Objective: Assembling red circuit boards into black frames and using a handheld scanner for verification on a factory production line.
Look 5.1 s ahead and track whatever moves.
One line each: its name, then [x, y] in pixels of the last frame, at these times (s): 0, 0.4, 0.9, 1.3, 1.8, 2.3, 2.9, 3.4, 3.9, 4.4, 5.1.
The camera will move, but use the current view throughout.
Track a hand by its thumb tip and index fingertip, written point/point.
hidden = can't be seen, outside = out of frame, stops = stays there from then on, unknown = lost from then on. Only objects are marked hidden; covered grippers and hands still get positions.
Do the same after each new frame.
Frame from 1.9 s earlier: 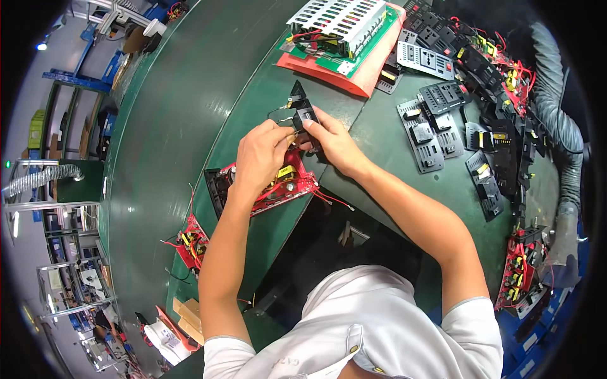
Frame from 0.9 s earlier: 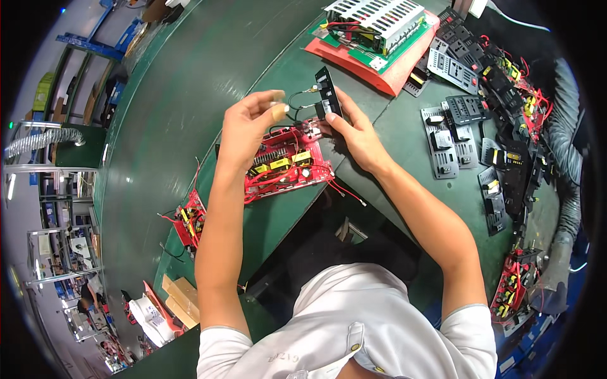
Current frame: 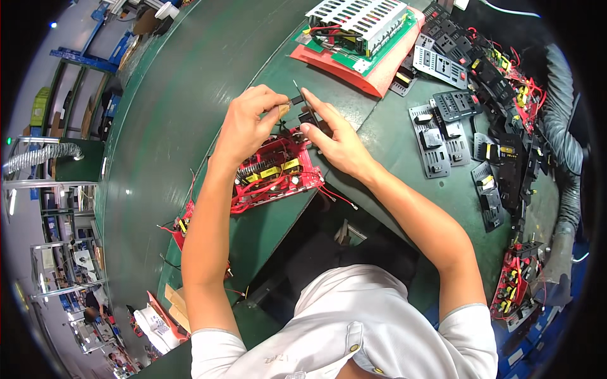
red circuit board with wires and black end plate: [272, 172] [272, 172] [272, 172] [280, 173] [263, 173] [253, 176] stops
left hand: [280, 108]/[285, 99] [281, 109]/[284, 100] [291, 107]/[290, 98] [279, 164]/[274, 140] [277, 164]/[282, 139] [250, 158]/[246, 135] [296, 153]/[302, 135] [326, 160]/[332, 150] [332, 160]/[333, 150] [305, 141]/[306, 132] [305, 147]/[308, 138]
right hand: [305, 128]/[303, 90] [305, 126]/[305, 89] [306, 128]/[310, 91] [321, 119]/[321, 84] [333, 192]/[336, 182] [339, 152]/[342, 149] [339, 185]/[336, 176] [339, 152]/[337, 148] [345, 149]/[346, 152] [333, 129]/[339, 108] [328, 136]/[325, 121]

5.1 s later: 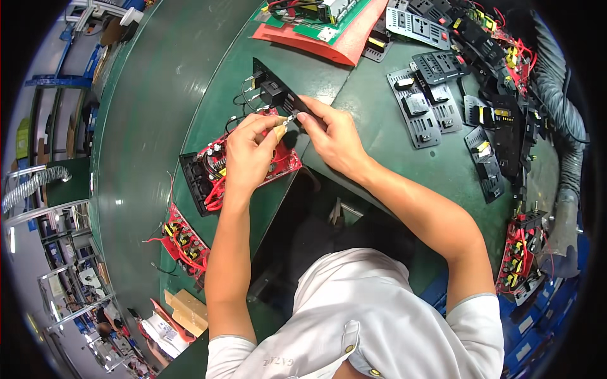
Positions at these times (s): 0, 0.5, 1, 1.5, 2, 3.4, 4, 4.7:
black plastic socket panel: [280, 92] [279, 89] [279, 90] [278, 90] [279, 90] [284, 91] [275, 88] [292, 85]
left hand: [278, 130]/[280, 120] [278, 131]/[280, 119] [277, 131]/[280, 120] [278, 130]/[280, 121] [283, 128]/[278, 113] [279, 125]/[279, 113] [282, 126]/[282, 118] [208, 171]/[185, 152]
right hand: [301, 115]/[296, 99] [301, 118]/[295, 97] [302, 118]/[297, 95] [302, 119]/[297, 94] [302, 117]/[297, 94] [304, 118]/[304, 93] [302, 122]/[293, 97] [309, 110]/[313, 87]

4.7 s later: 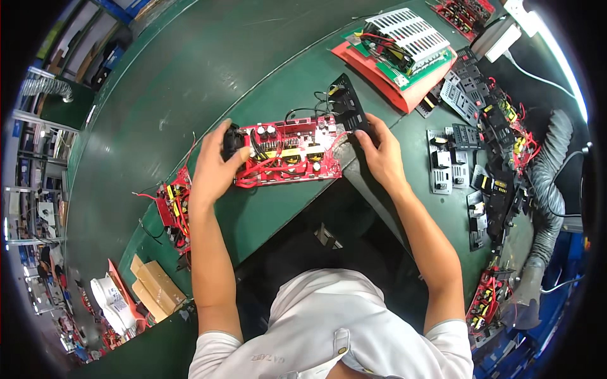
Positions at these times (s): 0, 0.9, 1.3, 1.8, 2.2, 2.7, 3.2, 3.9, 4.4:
red circuit board with wires and black end plate: [283, 152] [291, 150] [285, 147] [191, 85] [153, 144] stops
black plastic socket panel: [349, 106] [350, 111] [358, 107] [199, 48] [166, 95] stops
red circuit board with wires and black end plate: [176, 210] [176, 210] [176, 210] [176, 210] [176, 210] [176, 201] [288, 149] [282, 152] [275, 161]
black plastic socket panel: [467, 137] [467, 137] [467, 137] [467, 137] [467, 137] [467, 137] [467, 137] [462, 135] [379, 144]
left hand: [248, 147]/[230, 120] [240, 154]/[214, 120] [236, 141]/[234, 111] [163, 93]/[153, 86] [165, 238]/[132, 236] [159, 240]/[132, 223] [232, 148]/[240, 111] [300, 173]/[297, 130] [361, 177]/[359, 150]
right hand: [357, 133]/[366, 115] [362, 136]/[364, 121] [366, 134]/[370, 116] [364, 135]/[366, 118] [370, 137]/[371, 120] [361, 136]/[363, 118] [480, 153]/[471, 119] [454, 147]/[448, 132] [375, 149]/[369, 135]

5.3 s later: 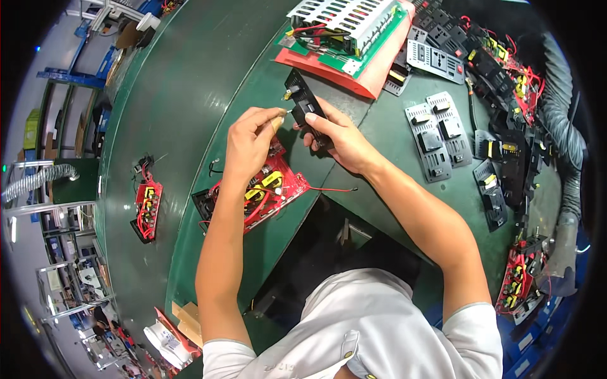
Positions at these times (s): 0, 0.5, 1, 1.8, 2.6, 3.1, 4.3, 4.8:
black plastic socket panel: [308, 109] [300, 115] [302, 112] [296, 116] [295, 118] [294, 123] stops
left hand: [278, 122]/[280, 111] [276, 124]/[279, 118] [269, 161]/[263, 140] [262, 111]/[264, 107] [267, 115]/[273, 113] [266, 118]/[269, 119] [274, 152]/[275, 145] [273, 150]/[275, 145]
right hand: [308, 116]/[298, 99] [295, 129]/[296, 96] [299, 123]/[296, 100] [297, 130]/[293, 100] [297, 133]/[290, 104] [296, 139]/[288, 109] [296, 129]/[286, 121] [289, 138]/[285, 112]

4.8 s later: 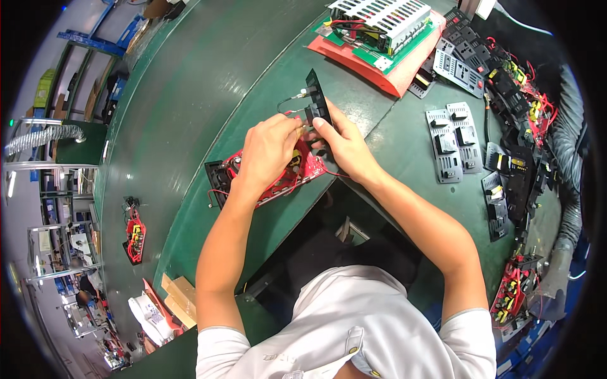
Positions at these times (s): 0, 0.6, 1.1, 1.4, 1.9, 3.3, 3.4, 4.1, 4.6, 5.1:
left hand: [297, 129]/[299, 124] [265, 150]/[265, 139] [279, 118]/[277, 105] [300, 108]/[300, 103] [288, 102]/[291, 99] [290, 108]/[294, 97] [290, 108]/[294, 97] [297, 110]/[293, 96] [291, 133]/[309, 115] [334, 142]/[342, 127]
right hand: [315, 119]/[313, 95] [324, 114]/[317, 103] [323, 113]/[322, 96] [322, 127]/[333, 88] [320, 123]/[328, 85] [315, 129]/[316, 92] [315, 129]/[317, 93] [325, 118]/[326, 81] [313, 173]/[308, 167] [351, 154]/[354, 143]

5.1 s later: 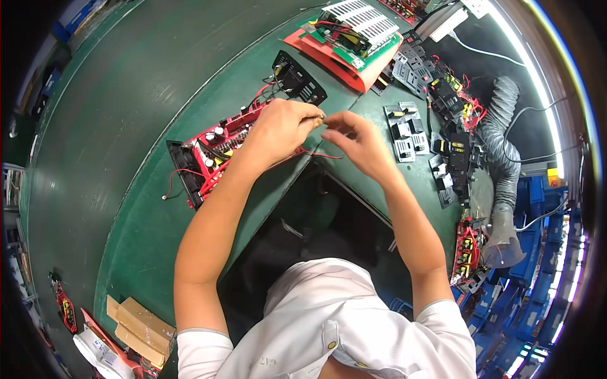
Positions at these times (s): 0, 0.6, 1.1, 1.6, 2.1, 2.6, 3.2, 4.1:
left hand: [315, 123]/[321, 111] [326, 131]/[325, 125] [301, 107]/[300, 99] [291, 117]/[291, 109] [286, 118]/[285, 110] [292, 129]/[283, 74] [302, 122]/[307, 99] [293, 114]/[294, 105]
right hand: [329, 136]/[328, 127] [336, 125]/[335, 128] [316, 103]/[326, 87] [307, 112]/[305, 95] [307, 115]/[304, 94] [315, 113]/[319, 91] [316, 115]/[314, 114] [312, 104]/[323, 84]

